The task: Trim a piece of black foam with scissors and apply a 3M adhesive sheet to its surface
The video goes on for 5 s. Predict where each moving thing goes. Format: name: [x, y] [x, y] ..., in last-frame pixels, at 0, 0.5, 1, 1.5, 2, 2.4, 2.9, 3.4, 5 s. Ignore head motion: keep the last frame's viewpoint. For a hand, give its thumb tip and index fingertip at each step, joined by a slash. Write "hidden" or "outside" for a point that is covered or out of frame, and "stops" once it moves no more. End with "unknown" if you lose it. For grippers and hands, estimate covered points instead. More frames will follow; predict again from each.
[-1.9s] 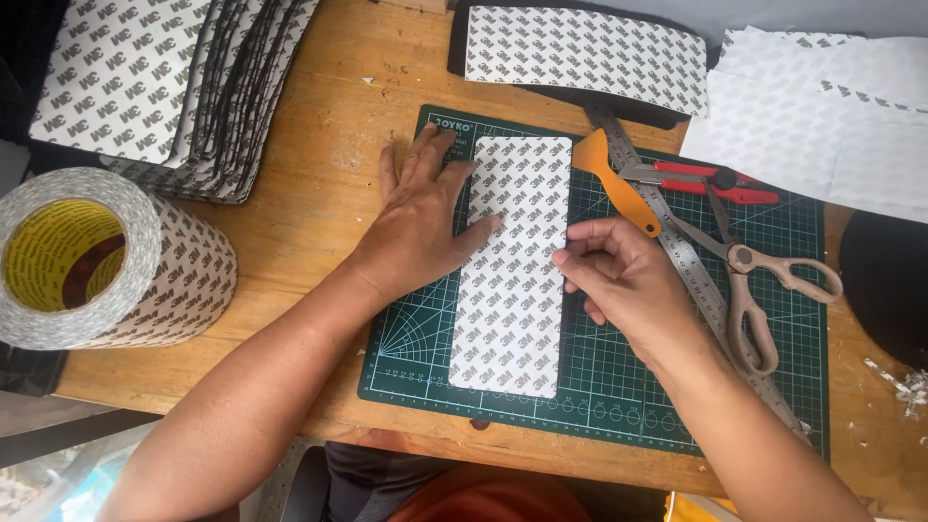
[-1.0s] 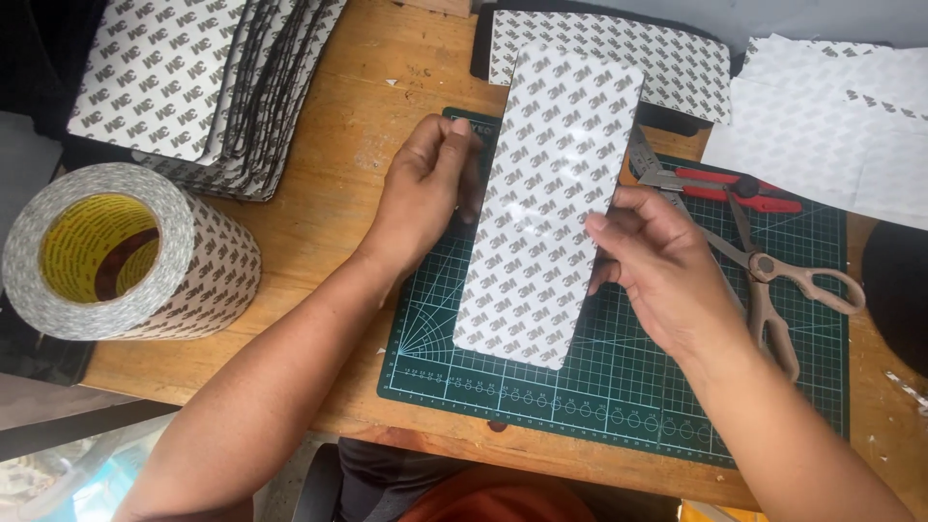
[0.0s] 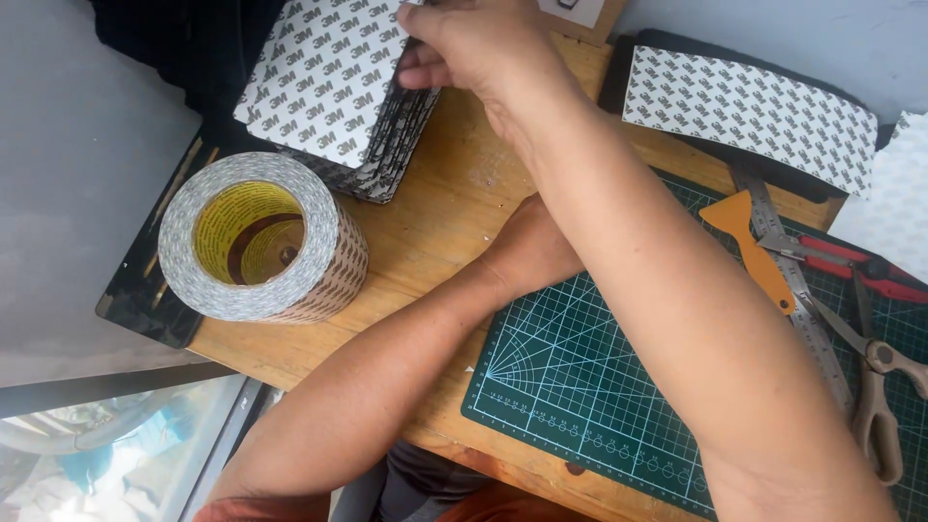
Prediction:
white 3M adhesive sheet: [750, 112] [750, 112] [750, 112] [750, 112] [751, 96] [756, 82] [751, 86] [751, 88] hidden
left hand: [601, 227]/[600, 218] [606, 224]/[611, 202] [614, 225]/[629, 191] [651, 227]/[624, 253] [647, 229]/[605, 251] [640, 219]/[616, 236] [640, 213]/[618, 230] [591, 148]/[602, 143] [712, 84]/[708, 73]
right hand: [401, 13]/[402, 15] [370, 41]/[381, 51] [549, 154]/[551, 149] [760, 171]/[792, 130] [763, 125]/[761, 104] [783, 119]/[770, 113] [734, 111]/[740, 106] [726, 118]/[735, 107] unknown

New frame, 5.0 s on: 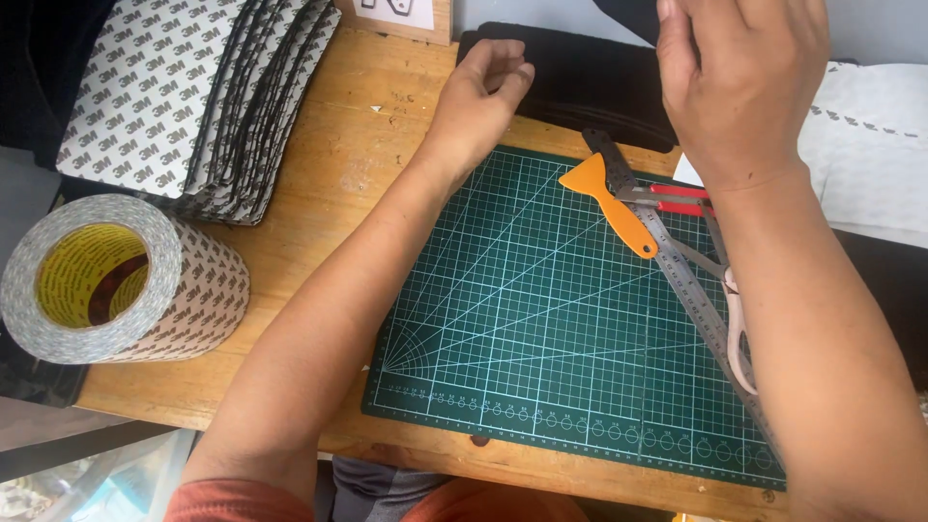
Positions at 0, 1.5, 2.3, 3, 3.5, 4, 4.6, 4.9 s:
white 3M adhesive sheet: hidden [793, 178] [587, 322] [561, 316] [560, 313] [568, 305] [555, 314] [553, 312]
black foam piece: hidden [580, 352] [530, 366] stops
left hand: [524, 62]/[530, 53] [445, 346]/[496, 355] [418, 267]/[437, 234] [447, 296]/[439, 253] [442, 292]/[434, 253] [431, 279]/[429, 239] [431, 276]/[422, 256] [426, 265]/[414, 263]

